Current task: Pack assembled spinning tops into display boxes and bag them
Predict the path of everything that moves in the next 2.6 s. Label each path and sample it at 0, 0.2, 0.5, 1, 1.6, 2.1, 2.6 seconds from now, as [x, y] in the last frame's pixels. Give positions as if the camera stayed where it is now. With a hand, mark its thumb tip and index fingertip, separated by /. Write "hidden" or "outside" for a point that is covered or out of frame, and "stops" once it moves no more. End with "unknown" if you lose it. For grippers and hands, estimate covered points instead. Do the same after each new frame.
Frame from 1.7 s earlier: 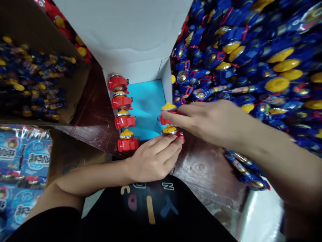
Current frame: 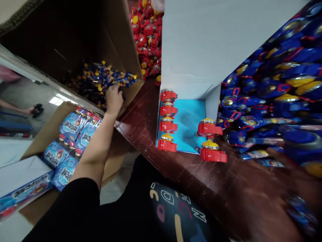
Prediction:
candy tube handle with yellow cap: hidden [151, 103] [166, 127] [169, 130] [187, 96] hidden hidden
blue spinning top launcher: hidden [244, 146] [206, 137] [209, 136] [227, 80] [195, 95] [196, 87]
left hand: [123, 91]/[124, 87] [141, 89]/[143, 89] [174, 128]/[173, 120] [176, 137]/[181, 126] [185, 98]/[188, 88] [188, 98]/[198, 86] [195, 93]/[195, 85]

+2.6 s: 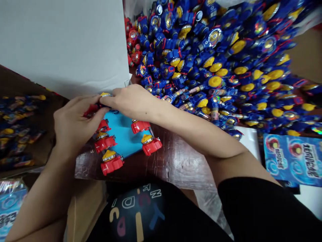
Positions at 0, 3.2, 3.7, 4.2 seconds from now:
blue spinning top launcher: hidden [115, 123] [118, 117] [118, 117]
blue spinning top launcher: hidden [219, 86] [219, 88] [152, 124]
left hand: [105, 107]/[102, 98] [119, 128]/[120, 120] [120, 122]/[122, 113] [118, 122]/[124, 118]
right hand: [110, 104]/[104, 104] [233, 92]/[233, 92] [212, 97]/[220, 92] [160, 134]/[150, 115]

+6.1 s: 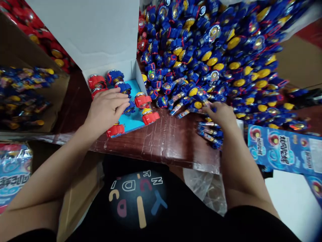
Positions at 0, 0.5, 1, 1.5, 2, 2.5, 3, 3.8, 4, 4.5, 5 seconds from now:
blue spinning top launcher: hidden [171, 96] [154, 122] [160, 128] [139, 136] [132, 122] stops
blue spinning top launcher: hidden hidden hidden hidden hidden hidden hidden [170, 33] [153, 55] [132, 84] [130, 73]
left hand: [128, 103]/[131, 102] [100, 112]/[96, 86] [133, 130]/[129, 115] [130, 147]/[132, 138] [121, 134]/[123, 124] [131, 130]/[136, 121] [126, 94]/[128, 87] [144, 73]/[147, 60] [129, 78]/[129, 65] [120, 85]/[121, 80] [122, 94]/[115, 89]

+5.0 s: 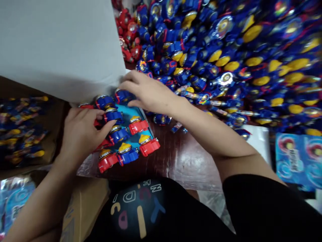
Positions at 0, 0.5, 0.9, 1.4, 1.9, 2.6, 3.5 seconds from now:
blue spinning top launcher: hidden [207, 99] [173, 90] [143, 108] [134, 106] [131, 112] hidden
blue display box with lid: [117, 126] [117, 126] [117, 126] [117, 126] [117, 126] [117, 126] [124, 132]
left hand: [117, 121]/[109, 116] [116, 121]/[108, 111] [147, 114]/[151, 96] [163, 159]/[149, 137] [152, 151]/[148, 138] [67, 162]/[62, 128] [13, 104]/[59, 116]
right hand: [134, 96]/[126, 84] [199, 105]/[206, 91] [167, 113]/[167, 65] [144, 113]/[137, 97] [132, 113]/[125, 100] [167, 116]/[149, 95] [147, 81]/[131, 73]

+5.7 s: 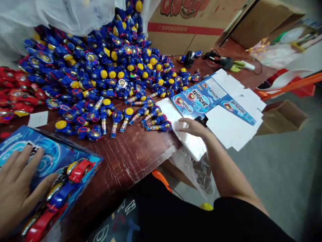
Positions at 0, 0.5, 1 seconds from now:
right hand: [176, 125]/[179, 119] [179, 113]/[184, 119] unknown

